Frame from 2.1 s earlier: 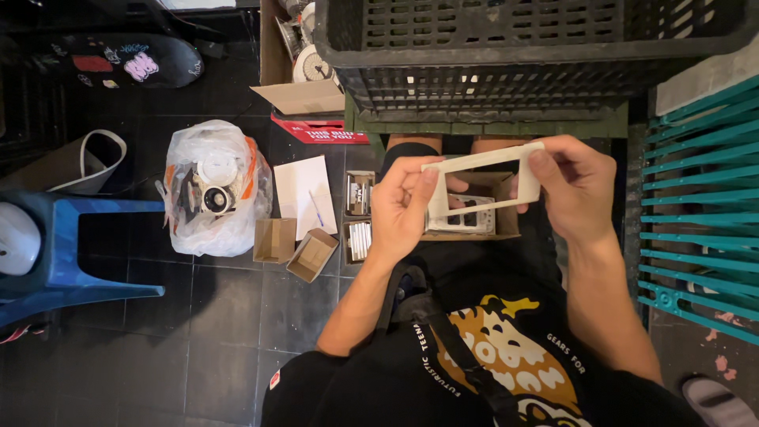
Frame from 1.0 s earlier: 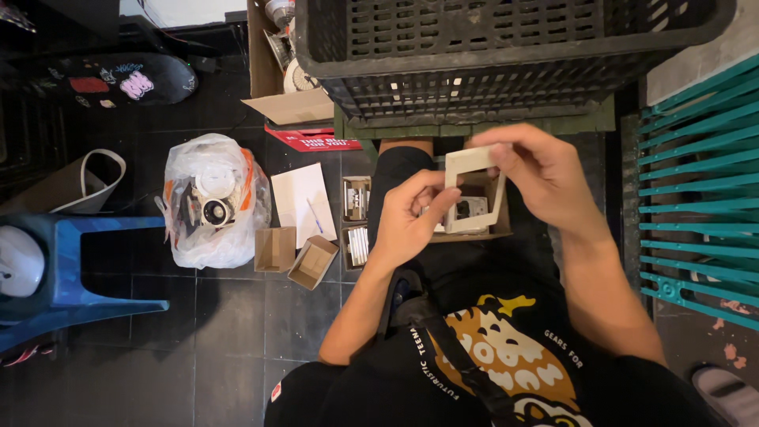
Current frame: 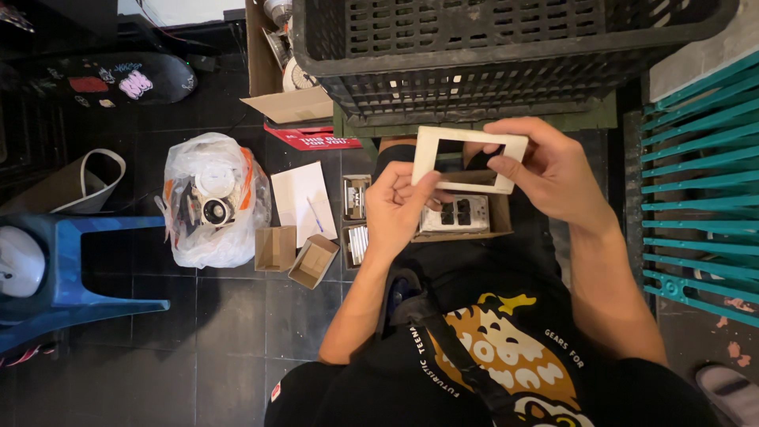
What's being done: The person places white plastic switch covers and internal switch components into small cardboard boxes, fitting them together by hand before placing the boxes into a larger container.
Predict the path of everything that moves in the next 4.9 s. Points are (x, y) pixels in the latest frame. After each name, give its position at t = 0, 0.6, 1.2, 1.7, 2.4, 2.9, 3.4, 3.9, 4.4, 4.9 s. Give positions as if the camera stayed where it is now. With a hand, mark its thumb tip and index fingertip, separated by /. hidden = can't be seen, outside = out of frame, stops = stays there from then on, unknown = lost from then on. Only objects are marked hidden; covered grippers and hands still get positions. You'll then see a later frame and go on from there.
white plastic switch cover: (468, 160) (477, 164) (457, 217) (444, 192) (475, 67) (471, 51) (437, 75) (448, 74) (444, 75) (464, 67)
small cardboard box of switch parts: (463, 209) (463, 209) (457, 206) (447, 185) (487, 60) (480, 44) (470, 56) (472, 57) stops
left hand: (439, 177)/(432, 174) (414, 172)/(425, 172) (438, 251)/(413, 169) (422, 231)/(391, 150) (438, 131)/(389, 4) (438, 120)/outside (430, 115)/(383, 0) (433, 122)/(392, 5) (433, 119)/(390, 5) (431, 112)/(390, 10)
right hand: (490, 164)/(488, 129) (503, 155)/(496, 139) (462, 209)/(452, 194) (509, 216)/(500, 129) (526, 133)/outside (518, 124)/outside (489, 90)/(463, 58) (470, 142)/(479, 41) (480, 76)/(477, 62) (505, 49)/(498, 59)

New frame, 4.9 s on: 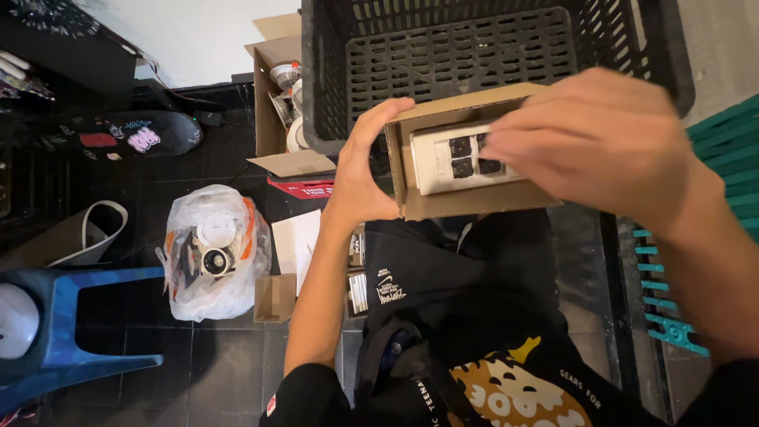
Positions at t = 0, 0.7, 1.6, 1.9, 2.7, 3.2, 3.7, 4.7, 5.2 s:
white plastic switch cover: (465, 158) (486, 193) (463, 270) (460, 271) (442, 270) (467, 284) (472, 294) stops
white plastic switch cover: hidden hidden (418, 136) (418, 136) (425, 140) (519, 89) (468, 253) (453, 250) (459, 256)
small cardboard box of switch parts: (473, 153) (494, 202) (470, 277) (470, 279) (464, 276) (473, 282) (478, 290) stops
left hand: (434, 186)/(396, 106) (442, 250)/(409, 171) (445, 317)/(428, 247) (445, 323)/(429, 250) (440, 315)/(427, 247) (449, 314)/(435, 247) (421, 264)/(436, 242) (453, 260)/(434, 228) (417, 244)/(443, 241)
right hand: (500, 140)/(494, 149) (569, 166)/(548, 144) (501, 242)/(493, 237) (479, 139)/(466, 133) (439, 141)/(449, 141) (545, 59)/(538, 81) (483, 236)/(474, 244) (479, 249)/(476, 216) (491, 234)/(471, 222)

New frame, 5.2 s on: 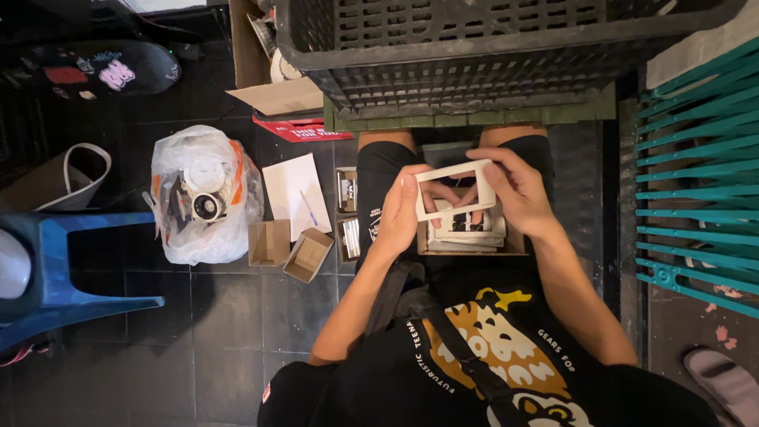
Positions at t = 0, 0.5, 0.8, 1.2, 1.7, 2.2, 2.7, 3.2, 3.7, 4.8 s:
white plastic switch cover: (454, 190) (447, 179) (453, 182) (460, 193) (463, 218) (453, 222) (457, 223) (457, 216) stops
small cardboard box of switch parts: (472, 224) (472, 224) (472, 224) (472, 224) (469, 220) (454, 221) (470, 226) (468, 219) (464, 216) (454, 222)
left hand: (409, 176)/(437, 173) (447, 197)/(423, 163) (420, 179)/(436, 171) (416, 180)/(446, 191) (431, 202)/(443, 190) (381, 189)/(337, 162) (453, 281)/(432, 182) (455, 265)/(433, 194) (425, 284)/(402, 170) (435, 228)/(404, 171)
right hand: (490, 164)/(468, 152) (468, 198)/(475, 144) (488, 166)/(476, 150) (472, 214)/(474, 163) (480, 245)/(476, 213) (476, 250)/(457, 216) (478, 240)/(466, 208) (512, 223)/(525, 173) (527, 226)/(518, 160) (480, 220)/(501, 164)

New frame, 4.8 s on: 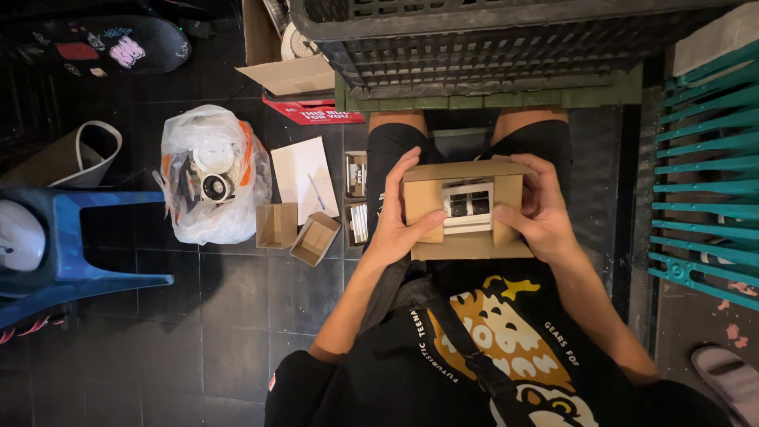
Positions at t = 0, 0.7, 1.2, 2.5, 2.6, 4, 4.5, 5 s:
white plastic switch cover: (467, 204) (467, 208) (450, 217) (459, 209) stops
black plastic crate: (498, 32) (498, 32) (498, 32) (498, 32) (498, 32) outside outside (121, 155)
left hand: (447, 216)/(418, 157) (446, 229)/(421, 163) (425, 268)/(416, 173) (450, 250)/(420, 178) (448, 250)/(421, 198) outside (253, 20)/(229, 1) (98, 268)/(49, 254)
right hand: (493, 210)/(518, 152) (479, 223)/(502, 157) (470, 217)/(482, 173) (491, 196)/(487, 168) (492, 197)/(489, 174) unknown

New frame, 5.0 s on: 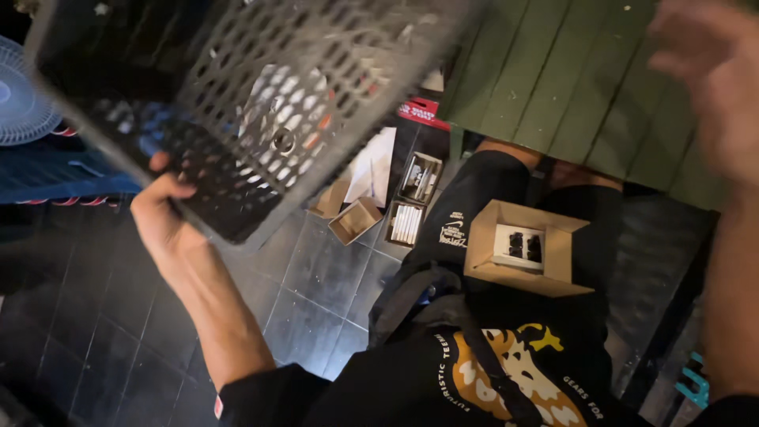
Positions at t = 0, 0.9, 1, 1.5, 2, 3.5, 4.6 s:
white plastic switch cover: (518, 247) (518, 247) (518, 247) (518, 247) (518, 247) (543, 240) (535, 231)
small cardboard box of switch parts: (522, 248) (522, 248) (522, 248) (522, 248) (522, 248) (536, 250) (541, 244)
black plastic crate: (243, 95) (222, 282) (234, 292) (255, 293) (270, 293) (275, 285) (275, 285)
left hand: (195, 188)/(164, 162) (236, 347)/(226, 338) (229, 377)/(226, 357) unknown
right hand: (714, 51)/(688, 42) (535, 234)/(522, 211) (532, 237)/(524, 211) (539, 233)/(529, 216) (540, 244)/(533, 226) (593, 266)/(629, 202) (577, 252)/(618, 203)

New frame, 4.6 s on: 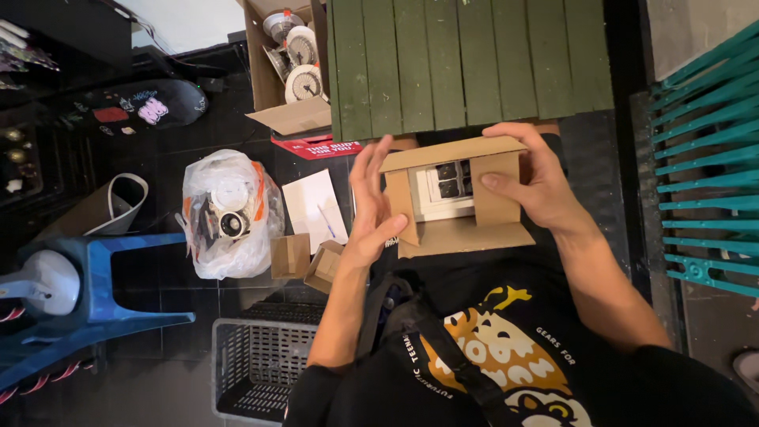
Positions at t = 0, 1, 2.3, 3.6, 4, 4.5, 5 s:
white plastic switch cover: (445, 187) (434, 179) hidden (393, 84) (370, 71) (368, 78) (376, 76)
small cardboard box of switch parts: (455, 196) (438, 189) (438, 154) (393, 83) (377, 71) (374, 72) (383, 75)
left hand: (409, 218)/(377, 142) (410, 205)/(366, 168) (433, 188)/(424, 156) (367, 107)/(362, 81) (340, 86)/(336, 70) (365, 107)/(361, 107) (412, 227)/(394, 196)
right hand: (477, 185)/(484, 132) (465, 209)/(475, 126) (458, 136)/(447, 120) (402, 71)/(411, 38) (393, 59)/(396, 37) (386, 56)/(381, 23) (480, 180)/(475, 170)

